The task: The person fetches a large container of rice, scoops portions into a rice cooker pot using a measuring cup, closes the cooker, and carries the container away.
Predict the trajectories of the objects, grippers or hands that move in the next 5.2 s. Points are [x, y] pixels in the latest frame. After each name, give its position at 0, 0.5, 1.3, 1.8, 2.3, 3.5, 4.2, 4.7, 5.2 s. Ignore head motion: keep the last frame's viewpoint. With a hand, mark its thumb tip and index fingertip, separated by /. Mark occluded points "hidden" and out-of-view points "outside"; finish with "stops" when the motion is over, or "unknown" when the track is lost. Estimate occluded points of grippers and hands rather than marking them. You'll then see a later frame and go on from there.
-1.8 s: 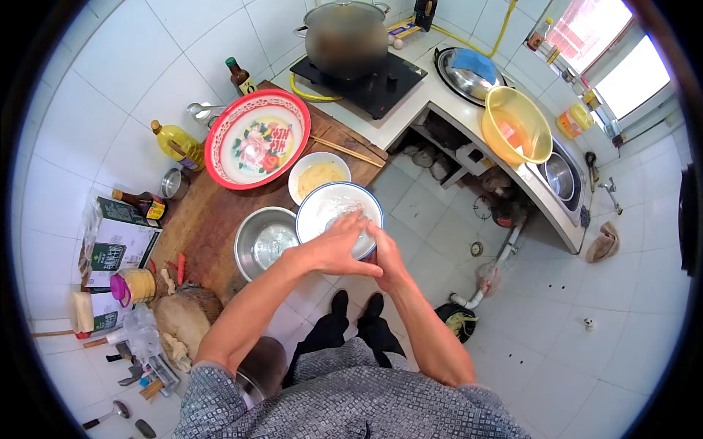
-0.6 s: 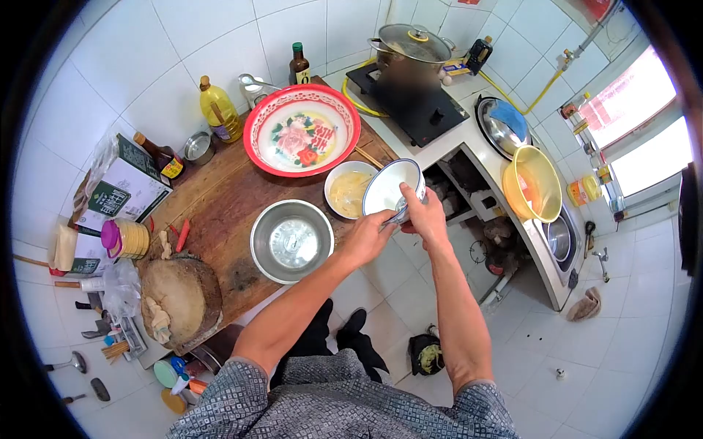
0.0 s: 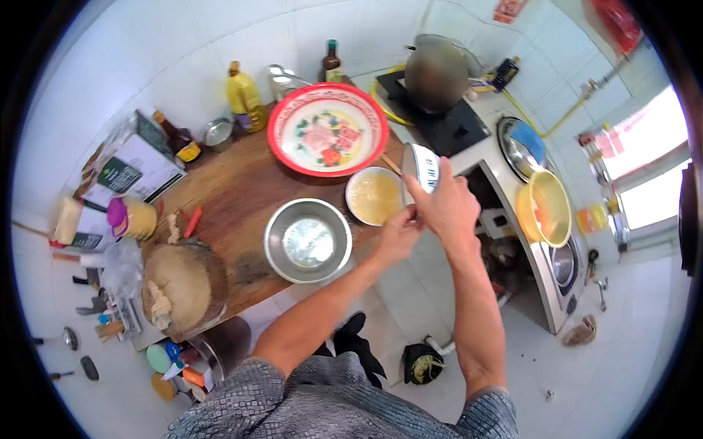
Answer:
white bowl with blue rim: [421, 172] [364, 161] [199, 168] [212, 172] [212, 172] hidden hidden hidden hidden
left hand: [427, 222]/[432, 211] [356, 193]/[363, 184] [204, 188]/[203, 182] [223, 197]/[216, 183] [372, 252]/[374, 244] outside outside outside outside
right hand: [410, 181]/[450, 164] [387, 195]/[414, 165] [408, 344]/[419, 339] [395, 383]/[404, 383] [353, 436]/[351, 436] outside outside outside outside

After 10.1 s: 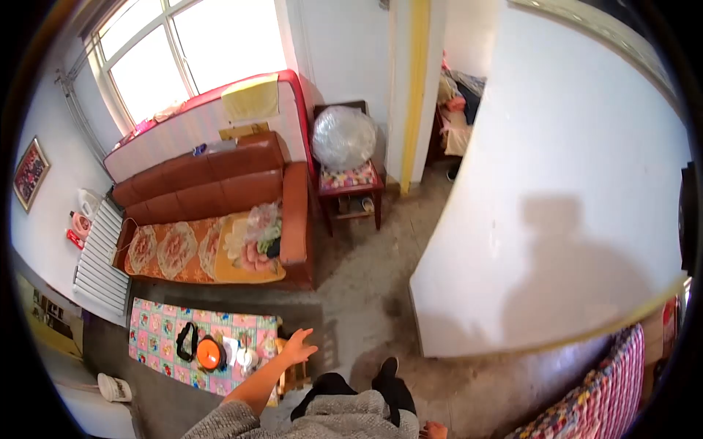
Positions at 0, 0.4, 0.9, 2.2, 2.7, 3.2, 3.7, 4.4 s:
left hand: [317, 350]/[312, 332] [281, 218]/[272, 202] [250, 99]/[248, 81] unknown
right hand: [429, 421]/[425, 425] [400, 271]/[401, 270] [282, 96]/[281, 91] unknown

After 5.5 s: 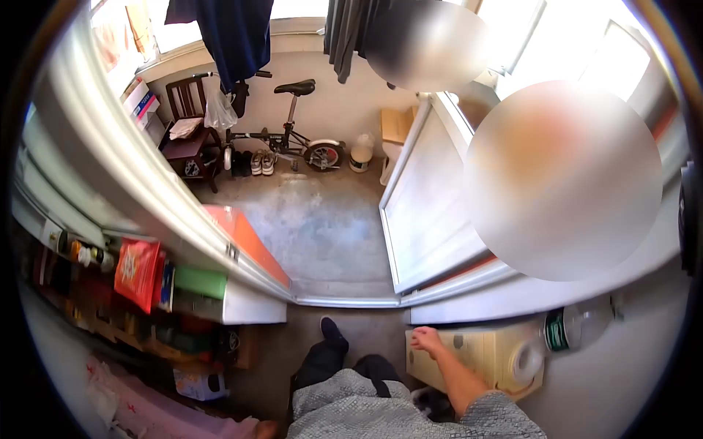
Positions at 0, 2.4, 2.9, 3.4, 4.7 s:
large plastic rice jug with green handle: [360, 158] [359, 164] [349, 211] hidden outside
thin plastic bag jug cover: [364, 143] [357, 160] [357, 195] hidden outside
left hand: [279, 421]/[275, 421] [318, 291]/[322, 303] [352, 345]/[358, 352] outside outside
right hand: [413, 331]/[412, 330] [354, 154]/[363, 153] [355, 184]/[363, 183] [280, 291]/[287, 280] outside

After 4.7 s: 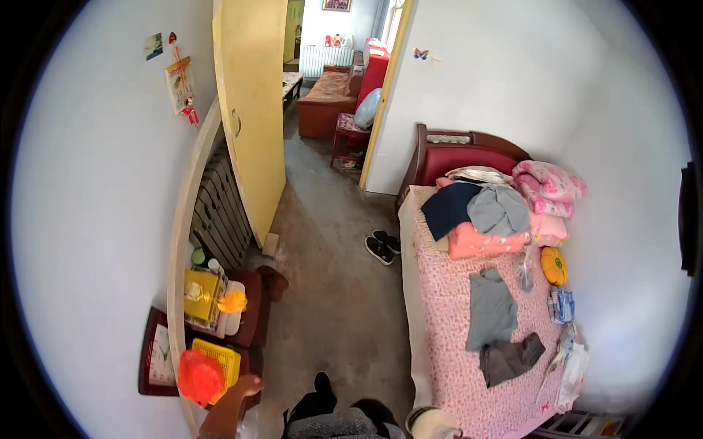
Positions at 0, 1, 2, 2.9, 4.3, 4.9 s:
large plastic rice jug with green handle: [432, 424] [372, 182] [314, 88] [268, 75] [192, 75] [176, 76]
thin plastic bag jug cover: [444, 434] [374, 166] [313, 76] [267, 65] [191, 68] [175, 70]
left hand: [265, 386]/[258, 385] [268, 220]/[264, 227] [301, 104]/[299, 107] [252, 109]/[251, 113] [181, 113]/[180, 116] [165, 87]/[164, 89]
right hand: [454, 438]/outside [380, 161]/[382, 167] [315, 74]/[317, 75] [266, 63]/[267, 65] [191, 67]/[193, 67] [175, 68]/[176, 69]

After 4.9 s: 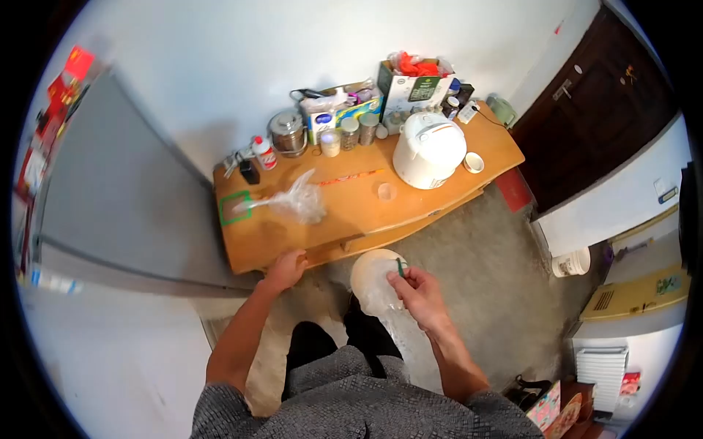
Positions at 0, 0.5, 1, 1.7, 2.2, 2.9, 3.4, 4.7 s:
large plastic rice jug with green handle: [379, 279] [361, 194] [339, 170] [344, 191] stops
thin plastic bag jug cover: [380, 292] [362, 185] [340, 155] [347, 149] [352, 151] [356, 147] [359, 158] [316, 157]
knotted clear plastic bag: [299, 201] [295, 199] [274, 181] stops
left hand: [303, 259]/[301, 248] [319, 215]/[319, 209] [300, 203]/[302, 197] [344, 160]/[345, 139] [347, 163]/[347, 143] [347, 161]/[352, 141] [344, 161]/[345, 147] [300, 157]/[308, 162]
right hand: [391, 272]/[394, 279] [360, 170]/[366, 185] [350, 144]/[352, 152] [370, 145]/[377, 146] [369, 160]/[365, 162] [368, 165]/[364, 166] [368, 166]/[365, 167] [413, 182]/[411, 186]

